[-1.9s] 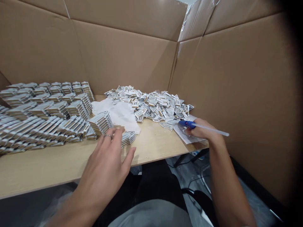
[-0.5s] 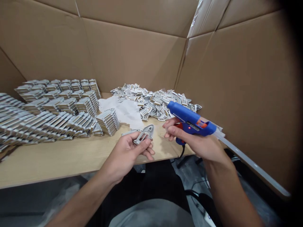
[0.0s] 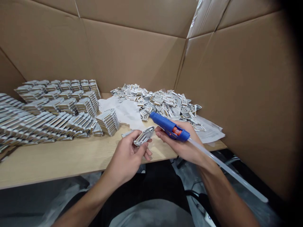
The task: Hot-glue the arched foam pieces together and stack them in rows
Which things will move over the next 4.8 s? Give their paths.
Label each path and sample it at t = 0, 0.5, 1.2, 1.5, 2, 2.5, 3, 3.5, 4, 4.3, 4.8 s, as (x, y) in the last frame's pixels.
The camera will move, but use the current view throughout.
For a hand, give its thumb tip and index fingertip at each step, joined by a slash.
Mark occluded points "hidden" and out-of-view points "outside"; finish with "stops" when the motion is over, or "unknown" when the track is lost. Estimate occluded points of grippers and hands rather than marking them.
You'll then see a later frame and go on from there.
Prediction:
blue hot glue gun: (169, 128) (163, 131) (162, 130) (168, 125) (164, 132) (161, 133) (160, 133) (161, 133) (155, 142) (170, 136) (175, 130)
white arched foam piece: (144, 136) (144, 137) (145, 137) (139, 134) (135, 133) (135, 134) (135, 133) (134, 133) (131, 134) (129, 129) (135, 132)
left hand: (155, 140)/(151, 140) (153, 140)/(150, 142) (152, 139)/(152, 143) (146, 132)/(145, 134) (145, 135)/(142, 126) (146, 134)/(141, 127) (145, 133)/(140, 127) (145, 133)/(140, 127) (140, 137)/(138, 134) (138, 129)/(130, 127) (137, 126)/(133, 134)
right hand: (157, 134)/(157, 133) (153, 137)/(154, 135) (147, 136)/(158, 135) (154, 131)/(155, 128) (152, 142)/(155, 141) (150, 142)/(151, 139) (148, 141)/(153, 142) (150, 142)/(160, 148) (141, 152)/(156, 153) (149, 141)/(157, 143) (166, 138)/(165, 139)

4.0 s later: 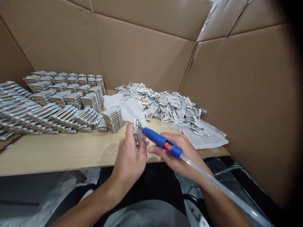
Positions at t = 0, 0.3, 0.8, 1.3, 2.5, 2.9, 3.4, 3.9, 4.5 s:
blue hot glue gun: (161, 142) (178, 137) (184, 131) (176, 133) (173, 136) (164, 143) (172, 131) (176, 132) (187, 123)
white arched foam piece: (137, 132) (136, 127) (142, 130) (143, 135) (141, 134) (140, 134) (145, 131) (153, 155) (159, 140)
left hand: (146, 136)/(144, 132) (145, 128)/(137, 125) (145, 124)/(140, 132) (147, 126)/(142, 133) (144, 127)/(139, 134) (144, 128)/(139, 135) (150, 127)/(146, 127) (143, 122)/(144, 131) (143, 143)/(152, 144)
right hand: (147, 151)/(161, 154) (157, 140)/(164, 143) (175, 139)/(172, 140) (167, 141)/(167, 144) (156, 144)/(169, 148) (151, 153)/(163, 153) (154, 136)/(157, 138) (157, 139)/(166, 144) (167, 124)/(175, 135)

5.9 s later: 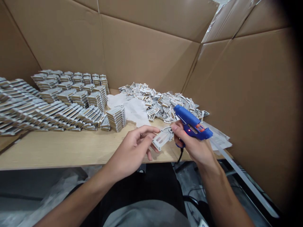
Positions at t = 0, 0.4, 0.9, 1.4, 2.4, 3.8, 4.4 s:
blue hot glue gun: (192, 124) (190, 125) (191, 125) (195, 123) (197, 122) (182, 123) (174, 122)
white arched foam piece: (162, 138) (161, 141) (162, 140) (165, 136) (166, 133) (153, 130) (138, 129)
left hand: (156, 135)/(162, 133) (157, 132)/(153, 131) (153, 127)/(148, 126) (145, 135)/(151, 136) (157, 132)/(155, 143) (148, 136)/(146, 129) (135, 133)/(133, 132)
right hand: (171, 125)/(177, 133) (169, 126)/(177, 136) (169, 124)/(176, 135) (174, 122)/(181, 132) (176, 121)/(182, 130) (167, 122)/(165, 130) (162, 124)/(160, 129)

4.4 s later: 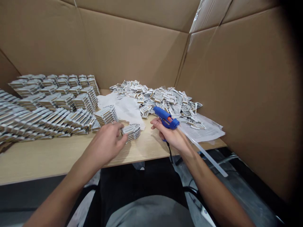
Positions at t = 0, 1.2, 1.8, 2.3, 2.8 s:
blue hot glue gun: (165, 118) (177, 113) (174, 118) (173, 118) (176, 119)
white arched foam piece: hidden hidden hidden (159, 122) (144, 137)
left hand: (127, 133)/(125, 132) (129, 135)/(125, 136) (150, 150)/(146, 159) (154, 138)/(154, 146) (149, 135)/(146, 141)
right hand: (153, 121)/(153, 126) (168, 119)/(170, 119) (172, 127)/(174, 124) (162, 126)/(166, 128) (173, 128)/(174, 128)

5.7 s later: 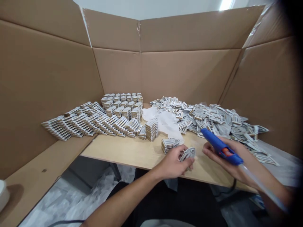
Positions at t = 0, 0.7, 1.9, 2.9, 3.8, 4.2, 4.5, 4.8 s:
blue hot glue gun: (221, 148) (222, 142) (218, 140) (227, 140) (205, 147) (201, 149) (207, 146) (215, 145)
white arched foam piece: (187, 154) (188, 153) (184, 148) (184, 150) (190, 154) (189, 154) (190, 152) (190, 150)
left hand: (198, 159)/(191, 158) (199, 161)/(194, 156) (201, 154)/(191, 156) (202, 158)/(193, 158) (202, 162)/(198, 155) (203, 162)/(200, 154) (201, 162)/(198, 155) (202, 161)/(196, 153)
right hand: (205, 149)/(210, 150) (207, 144)/(216, 147) (200, 145)/(209, 148) (205, 144)/(216, 148) (203, 154)/(207, 154) (202, 155)/(205, 155) (207, 156)/(209, 153) (205, 151)/(209, 150)

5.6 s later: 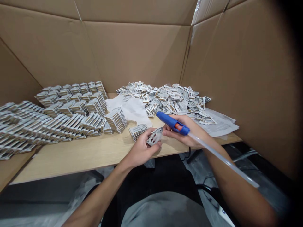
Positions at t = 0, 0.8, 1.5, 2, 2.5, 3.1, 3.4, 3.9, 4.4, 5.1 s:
blue hot glue gun: (173, 124) (176, 122) (165, 130) (163, 128) (166, 131) (170, 133) (170, 136) (171, 136) (190, 134) (177, 137)
left hand: (163, 143)/(161, 134) (162, 138)/(161, 133) (162, 145)/(163, 134) (161, 137)/(159, 134) (158, 132)/(154, 134) (156, 136)/(154, 135) (157, 137)/(155, 133) (158, 135)/(154, 133) (164, 136)/(158, 138) (160, 138)/(161, 135)

